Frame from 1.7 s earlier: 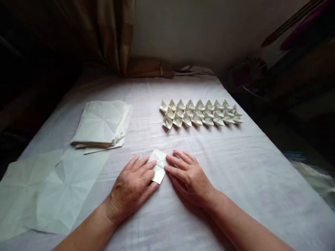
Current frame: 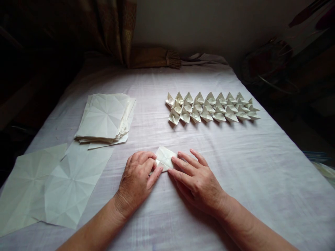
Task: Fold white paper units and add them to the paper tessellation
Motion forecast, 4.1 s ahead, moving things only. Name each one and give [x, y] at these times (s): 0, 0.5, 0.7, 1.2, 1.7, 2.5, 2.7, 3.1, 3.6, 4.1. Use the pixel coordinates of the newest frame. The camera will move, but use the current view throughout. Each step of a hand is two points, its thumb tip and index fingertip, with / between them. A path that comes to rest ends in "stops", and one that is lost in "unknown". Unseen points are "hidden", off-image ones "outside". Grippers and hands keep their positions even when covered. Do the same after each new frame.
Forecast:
left hand: [160, 166]/[156, 172] [160, 166]/[157, 172] [160, 166]/[157, 172] [160, 166]/[157, 172] [160, 166]/[157, 172] [160, 165]/[157, 172] [160, 165]/[157, 172] [159, 166]/[156, 173] [160, 166]/[160, 163] [153, 170]/[153, 169]

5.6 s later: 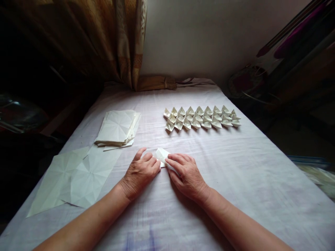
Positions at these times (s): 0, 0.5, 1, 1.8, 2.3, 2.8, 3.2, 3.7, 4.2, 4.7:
small folded white paper: [161, 158] [160, 165] [156, 169] stops
left hand: [159, 165]/[159, 167] [149, 172]/[157, 171] [151, 182]/[159, 178] [149, 182]/[157, 178] [151, 182]/[160, 176] stops
right hand: [172, 168]/[164, 161] [167, 171]/[163, 172] [167, 174]/[164, 173] [160, 167]/[163, 168] [160, 166]/[162, 168] [161, 167]/[162, 169] [161, 166]/[163, 169] [161, 166]/[162, 168] [164, 167]/[164, 157] [164, 168]/[166, 153]

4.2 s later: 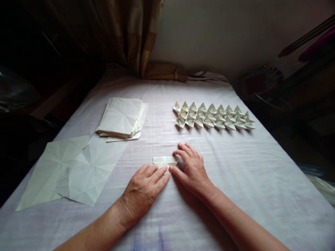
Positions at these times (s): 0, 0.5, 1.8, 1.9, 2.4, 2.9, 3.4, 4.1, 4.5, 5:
small folded white paper: [164, 164] [165, 165] [166, 164] [167, 164] [176, 164] [176, 163] [168, 174] [165, 170] [168, 169] [169, 168]
left hand: [163, 181]/[170, 175] [162, 181]/[170, 175] [164, 183]/[170, 179] [164, 182]/[170, 178] [172, 178]/[172, 172] [173, 171]/[171, 173] [156, 173]/[164, 173] [159, 180]/[166, 173] [163, 180]/[167, 169] [167, 177]/[169, 169]
right hand: [173, 165]/[174, 155] [172, 165]/[175, 150] [178, 163]/[174, 159] [179, 164]/[176, 160] [183, 165]/[181, 167] [185, 166]/[180, 169] [177, 174]/[169, 165] [172, 175]/[169, 176] [179, 177]/[173, 171] [178, 177]/[173, 169]

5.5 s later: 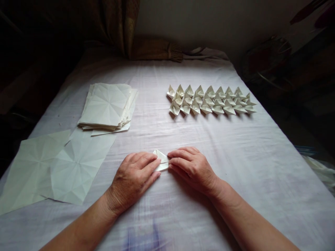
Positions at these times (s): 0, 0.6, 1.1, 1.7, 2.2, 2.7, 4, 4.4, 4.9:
left hand: [159, 170]/[161, 162] [158, 169]/[161, 162] [158, 170]/[161, 163] [155, 167]/[160, 163] [151, 163]/[150, 166] [148, 161]/[148, 162] [142, 164]/[143, 164] [157, 167]/[161, 164] [160, 157]/[159, 156]
right hand: [170, 164]/[169, 165] [173, 167]/[169, 168] [173, 160]/[170, 163] [167, 161]/[167, 162] [167, 158]/[169, 162] [165, 157]/[168, 161] [170, 156]/[171, 157] stops

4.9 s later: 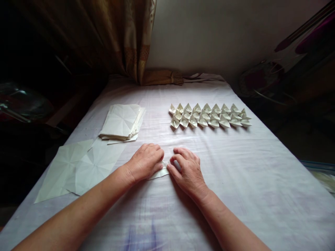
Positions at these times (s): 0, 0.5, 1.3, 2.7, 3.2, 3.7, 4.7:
small folded white paper: [161, 170] [167, 161] [161, 165] [163, 163] [163, 163] [163, 163] [166, 163]
left hand: [161, 164]/[161, 162] [165, 155]/[161, 157] [154, 170]/[157, 171] [154, 164]/[150, 169] [154, 164]/[153, 166] [155, 165]/[153, 166] [162, 168]/[162, 165]
right hand: [169, 164]/[171, 163] [168, 165]/[170, 153] [169, 170]/[166, 170] [174, 162]/[177, 168] [175, 163]/[172, 164] [171, 164]/[174, 166] [178, 163]/[178, 165]

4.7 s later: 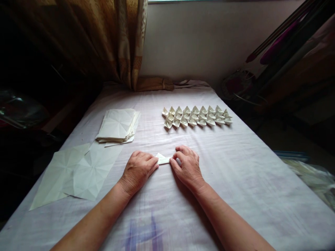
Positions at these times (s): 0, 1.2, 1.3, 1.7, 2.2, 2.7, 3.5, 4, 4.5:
small folded white paper: [162, 160] [166, 168] [166, 169] [159, 159] [159, 142] [159, 139] [161, 142] [160, 141] [156, 141]
left hand: [158, 164]/[158, 162] [163, 172]/[166, 172] [164, 170]/[164, 171] [160, 158]/[156, 159] [161, 145]/[157, 148] [157, 141]/[157, 148] [155, 145]/[158, 151] [156, 144]/[159, 148] [155, 140]/[157, 145]
right hand: [172, 159]/[173, 161] [167, 164]/[168, 167] [166, 164]/[167, 168] [164, 154]/[164, 147] [159, 134]/[161, 141] [163, 129]/[165, 135] [156, 140]/[159, 141] [163, 130]/[162, 133] [162, 133]/[162, 132]

